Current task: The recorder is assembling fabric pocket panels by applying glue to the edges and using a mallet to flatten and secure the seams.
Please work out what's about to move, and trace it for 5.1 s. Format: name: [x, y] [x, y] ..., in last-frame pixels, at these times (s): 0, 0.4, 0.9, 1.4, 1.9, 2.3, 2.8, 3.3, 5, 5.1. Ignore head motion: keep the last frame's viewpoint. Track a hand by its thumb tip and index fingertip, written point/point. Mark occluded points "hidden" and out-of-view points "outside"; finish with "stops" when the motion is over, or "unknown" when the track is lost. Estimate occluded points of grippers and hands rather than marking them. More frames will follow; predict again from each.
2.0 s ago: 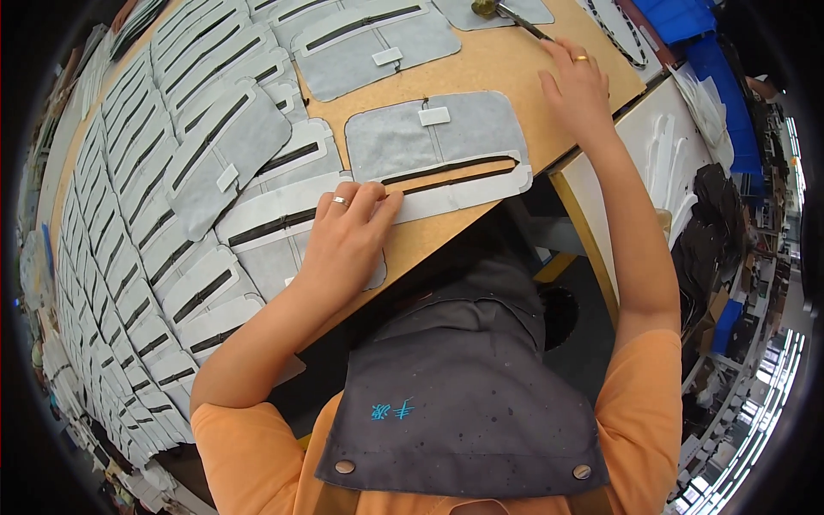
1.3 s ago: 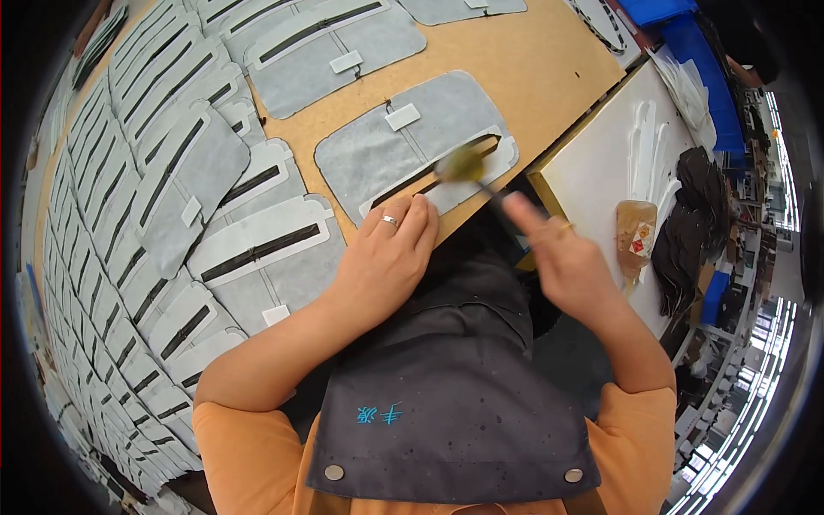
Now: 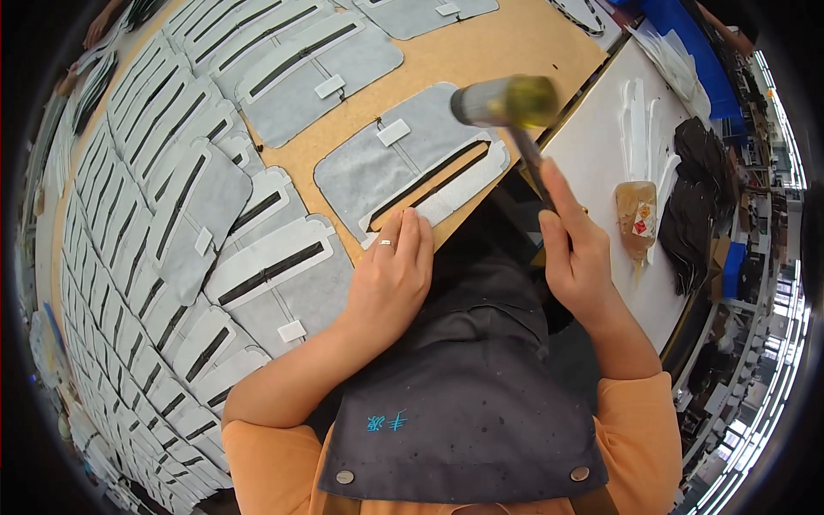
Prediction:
gray pocket panel with slit: [411, 165] [413, 163] [412, 171] [389, 183] [386, 200] [410, 209] stops
black-handled mallet: [532, 161] [497, 96] [464, 83] stops
amber glue squeeze bottle: [636, 219] [636, 219] [636, 219] [664, 186] [614, 170] [608, 190] [600, 199] [603, 217] [624, 183] [649, 182]
left hand: [414, 255]/[417, 219] [406, 256]/[418, 216] [394, 244]/[404, 226] [420, 219]/[422, 201] [444, 213]/[445, 207] [469, 227]/[464, 223] [469, 226]/[465, 226] [472, 225]/[465, 226] [471, 228]/[466, 225] [462, 215]/[456, 209]
right hand: [540, 215]/[548, 156] [506, 144]/[509, 93] [636, 222]/[647, 215] [688, 205]/[654, 168] [639, 190]/[605, 140] [619, 213]/[597, 158] [605, 215]/[586, 166] [595, 248]/[608, 173] [633, 199]/[622, 148] [674, 195]/[633, 151]

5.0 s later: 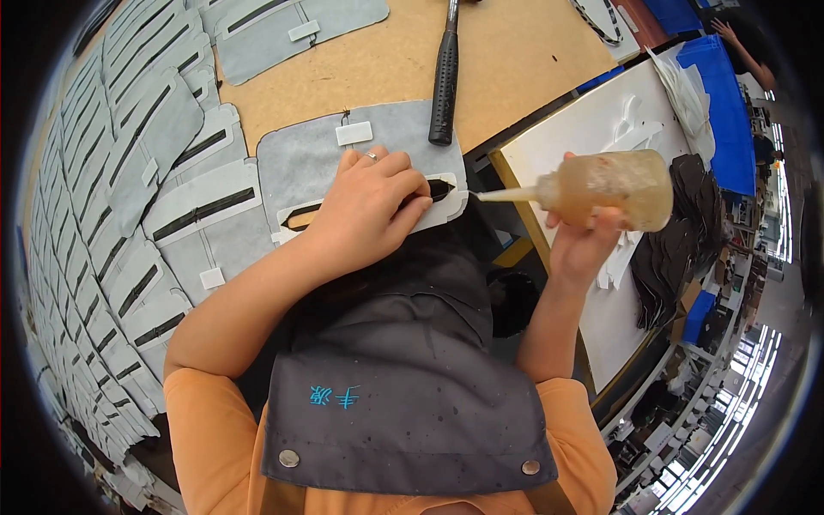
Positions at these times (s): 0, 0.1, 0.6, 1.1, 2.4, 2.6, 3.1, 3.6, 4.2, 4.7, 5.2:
gray pocket panel with slit: [360, 173] [360, 171] [363, 220] [317, 170] [320, 173] [321, 172] [320, 171] [320, 174] [317, 163] [345, 137] outside
amber glue squeeze bottle: [605, 191] [634, 198] [633, 203] [581, 153] [505, 138] [499, 144] [538, 112] [505, 118] [621, 194] [618, 238] [618, 238]
left hand: [421, 204]/[416, 200] [413, 188]/[408, 180] [359, 188]/[348, 171] [337, 281]/[342, 288] [371, 154]/[366, 145] [373, 153]/[368, 144] [374, 152]/[371, 143] [375, 156]/[370, 148] [368, 143]/[362, 137] [367, 150]/[364, 135] [325, 153]/[327, 127]
right hand: [612, 210]/[613, 157] [660, 220]/[624, 164] [662, 224]/[614, 168] [617, 172]/[564, 127] [449, 183]/[507, 95] [448, 185]/[506, 96] [537, 123]/[548, 88] [460, 152]/[514, 84] [637, 192]/[633, 175] [433, 179]/[441, 115] outside

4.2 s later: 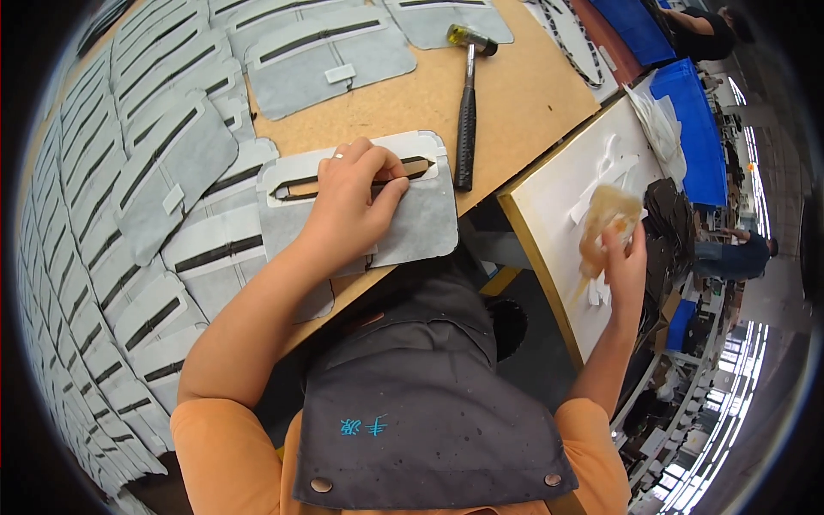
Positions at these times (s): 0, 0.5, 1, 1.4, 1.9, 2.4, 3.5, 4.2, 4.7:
gray pocket panel with slit: [358, 206] [405, 185] outside outside outside stops
amber glue squeeze bottle: [608, 227] [603, 262] stops
gray pocket panel with slit: [448, 18] [448, 18] [448, 18] [448, 18] [446, 17] [459, 12] [389, 202] [358, 251] [363, 239]
left hand: [402, 190]/[397, 184] [411, 198]/[413, 185] [359, 196]/[363, 172] [368, 199]/[372, 175] [397, 192]/[409, 175] [404, 192]/[417, 178] [331, 215]/[333, 191] [297, 241]/[299, 227] [406, 237]/[415, 208]
right hand: [622, 224]/[617, 209] [469, 225]/[472, 169] [562, 1]/outside [524, 5]/outside [493, 53]/[481, 48] [497, 30]/[493, 26] [467, 160]/[474, 136] [427, 197]/[436, 188] [433, 200]/[446, 187]

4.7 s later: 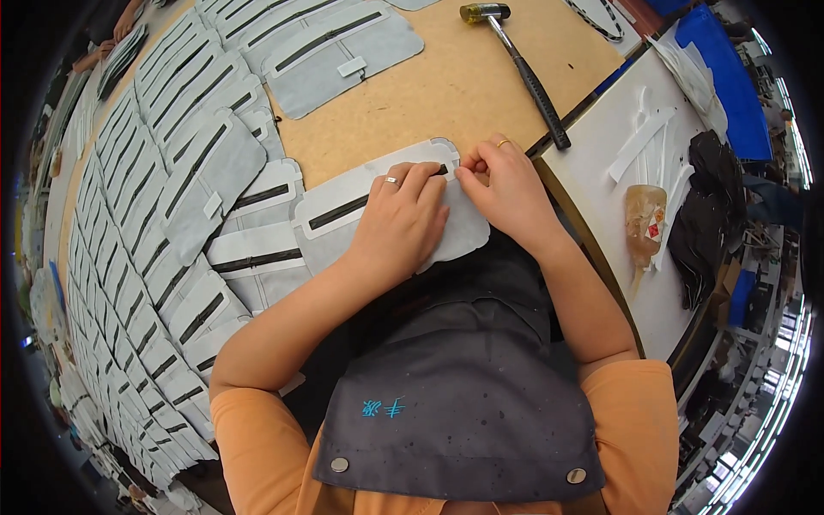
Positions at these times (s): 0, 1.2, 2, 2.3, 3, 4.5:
gray pocket panel with slit: [390, 216] [390, 215] [418, 188] [432, 190] [431, 194] [423, 179]
left hand: [437, 212]/[441, 182] [426, 207]/[446, 172] [346, 186]/[339, 159] [359, 175]/[353, 156] [353, 176]/[353, 154] [436, 193]/[439, 164]
right hand: [460, 172]/[471, 158] [462, 185]/[464, 178] [492, 162]/[474, 142] [399, 202]/[382, 188] [402, 214]/[373, 196] [418, 91]/[412, 66]

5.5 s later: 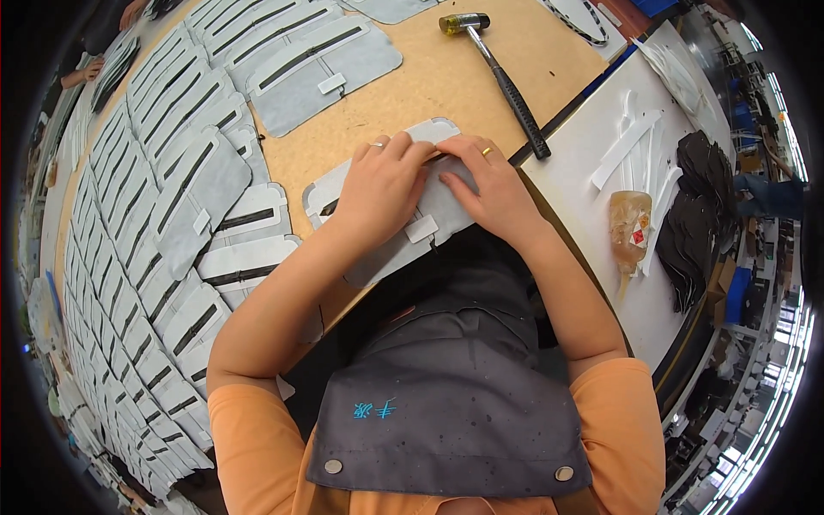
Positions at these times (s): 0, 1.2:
left hand: [414, 175]/[432, 155] [374, 205]/[388, 187]
right hand: [456, 172]/[449, 150] [413, 192]/[404, 182]

